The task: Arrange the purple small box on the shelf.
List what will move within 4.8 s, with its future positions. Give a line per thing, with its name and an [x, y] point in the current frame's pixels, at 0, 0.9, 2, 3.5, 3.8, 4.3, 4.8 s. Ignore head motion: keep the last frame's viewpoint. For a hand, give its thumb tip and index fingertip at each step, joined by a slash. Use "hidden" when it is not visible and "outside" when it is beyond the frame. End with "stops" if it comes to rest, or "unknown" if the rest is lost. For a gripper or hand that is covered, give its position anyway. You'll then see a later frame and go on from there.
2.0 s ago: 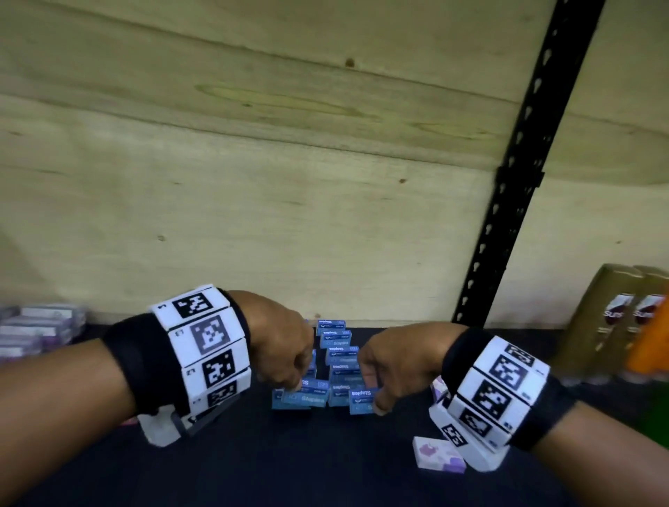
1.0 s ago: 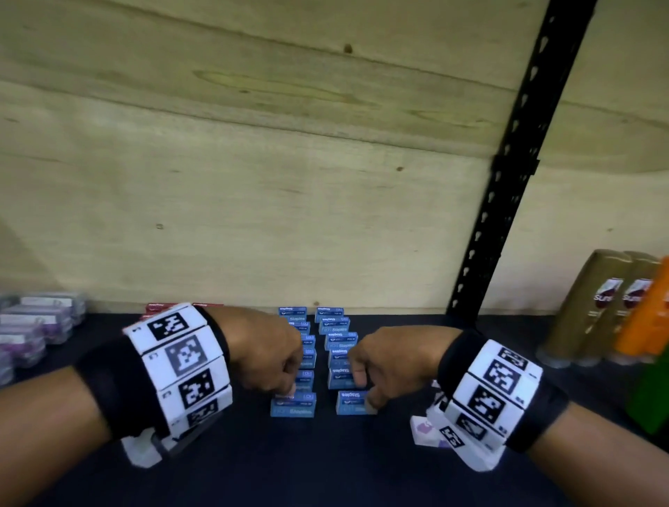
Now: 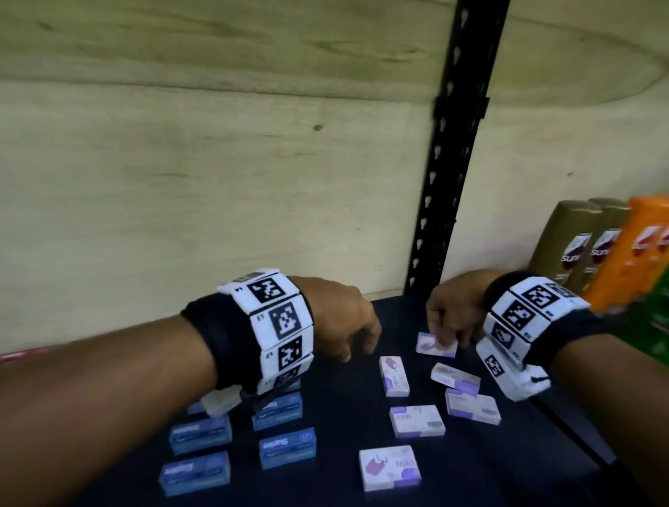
small purple and white box: [394, 375] [366, 349] [356, 305] [349, 302] [352, 303] [350, 303] [355, 306]
small purple and white box: [436, 344] [427, 328] [410, 303] [389, 304] stops
left hand: [354, 352]/[375, 344] [358, 355]/[359, 338] [359, 309]/[379, 296] [341, 309]/[330, 297] [344, 313]/[333, 301] [344, 315]/[329, 306] [363, 318]/[351, 308]
right hand: [444, 344]/[441, 339] [426, 328]/[421, 324] [414, 307]/[410, 299] [393, 304]/[390, 294] [394, 305]/[391, 294] [394, 308]/[392, 293] [415, 329]/[427, 324]

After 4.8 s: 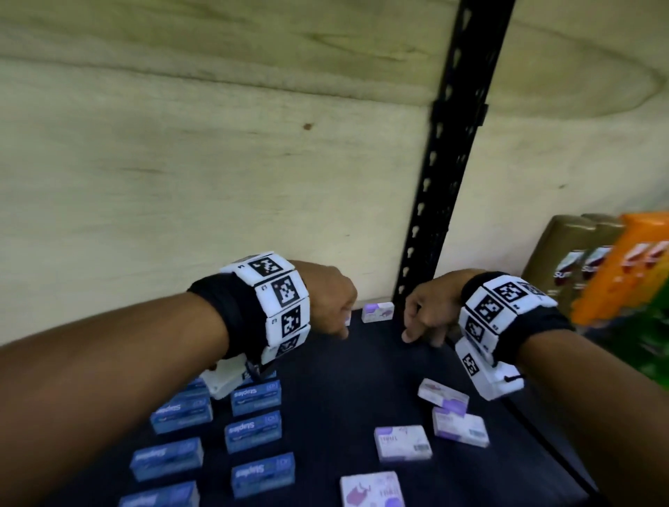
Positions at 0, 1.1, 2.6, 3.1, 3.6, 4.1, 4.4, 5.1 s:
small purple and white box: [402, 442] [379, 390] hidden hidden [352, 332] stops
small purple and white box: [443, 395] [412, 352] [388, 326] stops
small purple and white box: [371, 490] [371, 490] [371, 490] [371, 490] [371, 490] [371, 490] [375, 488] [377, 423]
small purple and white box: [460, 426] [460, 426] [460, 426] [460, 426] [460, 426] [460, 426] [462, 427] [434, 361]
left hand: [350, 330]/[338, 319] [371, 389]/[358, 386] unknown
right hand: [404, 342]/[416, 337] [408, 343]/[420, 347] [398, 327]/[398, 320] [397, 326]/[396, 319] [399, 332]/[397, 316] [438, 410]/[441, 384] [460, 449]/[455, 415] [434, 371]/[433, 377]

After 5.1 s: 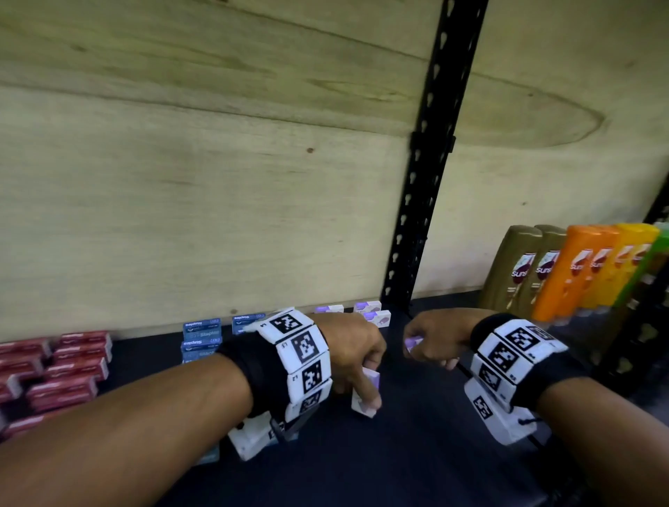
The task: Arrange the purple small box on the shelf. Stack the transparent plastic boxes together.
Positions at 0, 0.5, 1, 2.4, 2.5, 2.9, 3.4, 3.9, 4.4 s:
small purple and white box: [366, 392] [338, 372] [339, 347] [350, 338] [351, 337] [346, 336] hidden hidden hidden
small purple and white box: [414, 345] [401, 337] [388, 337] [383, 330] [382, 331] [382, 330] hidden hidden hidden
left hand: [380, 408]/[366, 374] [329, 364]/[325, 352] [329, 346]/[318, 329] unknown
right hand: [414, 353]/[413, 358] [399, 338]/[402, 340] [388, 340]/[384, 331] [388, 331]/[388, 322] [389, 333]/[387, 322] [389, 331]/[385, 316] [210, 321]/[205, 303] outside outside

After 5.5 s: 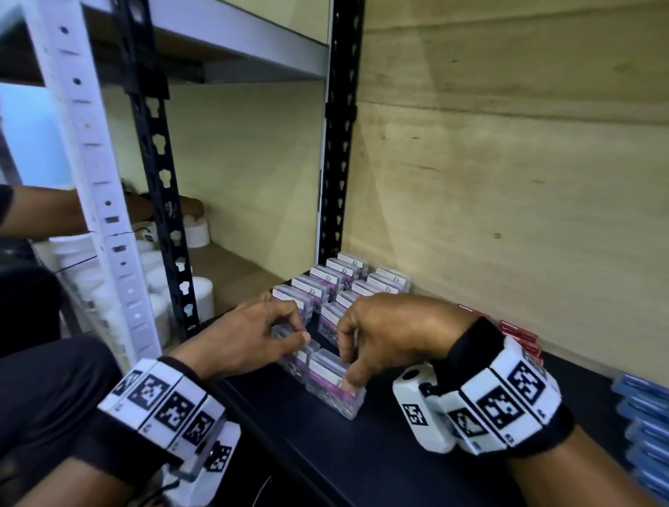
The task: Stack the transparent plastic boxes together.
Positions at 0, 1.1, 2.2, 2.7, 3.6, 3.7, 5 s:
clear plastic paperclip box: [292, 301] [293, 305] [305, 328] [306, 337] stops
clear plastic paperclip box: [333, 321] [339, 326] [344, 350] [346, 359] stops
clear plastic paperclip box: [310, 289] [310, 289] [310, 289] [310, 289] [310, 289] [310, 289] [316, 307]
clear plastic paperclip box: [348, 300] [348, 300] [348, 300] [348, 300] [348, 300] [348, 300] [353, 327]
left hand: [313, 336]/[303, 339] [305, 289]/[303, 288] [314, 318]/[317, 319] [315, 326]/[318, 329] [314, 322]/[311, 326] [315, 323]/[311, 326] [316, 294]/[322, 293]
right hand: [340, 387]/[343, 363] [337, 317]/[342, 304] [344, 353]/[341, 337] [346, 364]/[342, 345] [341, 362]/[341, 346] [338, 340]/[344, 332] [364, 322]/[355, 308]

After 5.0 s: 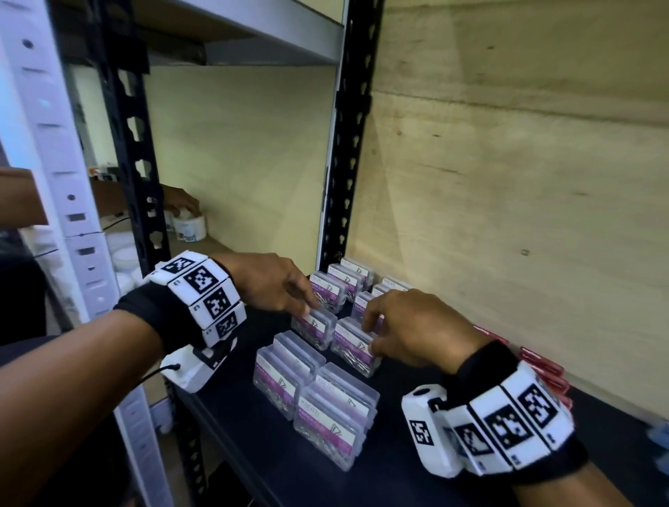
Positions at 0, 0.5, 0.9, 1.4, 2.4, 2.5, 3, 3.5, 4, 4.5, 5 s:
clear plastic paperclip box: [315, 325] [318, 340] stops
clear plastic paperclip box: [355, 346] [356, 366] [359, 373] [359, 375] [364, 376] stops
clear plastic paperclip box: [327, 291] [327, 291] [327, 291] [327, 291] [325, 291] [323, 291] [323, 291] [325, 306] [325, 323] [328, 333] [332, 336]
clear plastic paperclip box: [363, 304] [363, 304] [363, 304] [363, 304] [369, 312] [368, 313] [369, 313] [368, 324] [370, 343] [372, 356] [374, 362]
left hand: [316, 310]/[323, 308] [318, 333]/[323, 334] [318, 340]/[326, 342] [314, 344]/[325, 344] [326, 290]/[332, 290] [329, 279]/[334, 278] [316, 271]/[334, 275] [318, 286]/[337, 289] [320, 309]/[336, 309] [322, 323]/[336, 324] [325, 328]/[337, 329]
right hand: [369, 347]/[359, 327] [369, 379]/[361, 358] [370, 391]/[365, 369] [371, 393]/[364, 371] [385, 309]/[381, 296] [382, 304]/[377, 292] [381, 311]/[371, 298] [380, 323]/[368, 308] [380, 344]/[365, 325] [380, 361]/[364, 340] [377, 374]/[362, 349]

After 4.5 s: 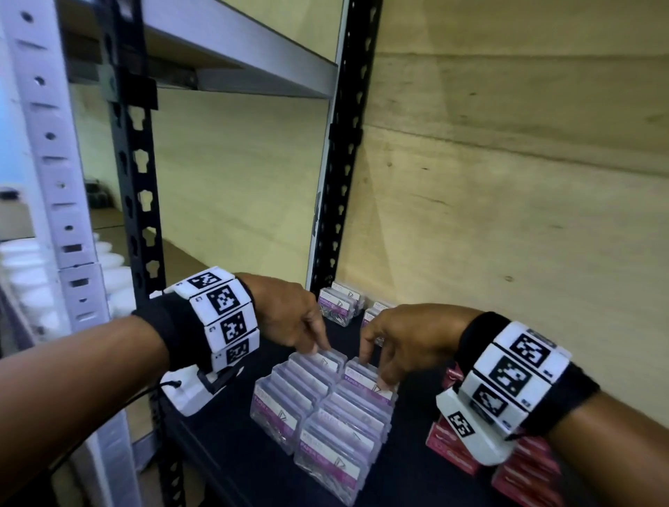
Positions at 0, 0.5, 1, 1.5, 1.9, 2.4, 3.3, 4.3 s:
clear plastic paperclip box: [336, 306] [336, 306] [342, 306] [338, 307] [338, 316] [337, 342] [337, 355] [336, 348]
clear plastic paperclip box: [373, 316] [373, 316] [381, 328] [380, 328] [381, 336] [379, 363] [379, 375] [383, 374]
left hand: [320, 351]/[333, 351] [324, 356]/[334, 356] [341, 314]/[338, 314] [340, 304]/[349, 292] [345, 309]/[353, 303] [347, 329]/[355, 331] [340, 349]/[353, 351] [348, 317]/[352, 317]
right hand: [379, 388]/[361, 366] [376, 402]/[360, 376] [388, 329]/[384, 319] [389, 328]/[385, 315] [390, 337]/[386, 324] [386, 363]/[381, 348] [389, 382]/[379, 367] [391, 346]/[395, 344]

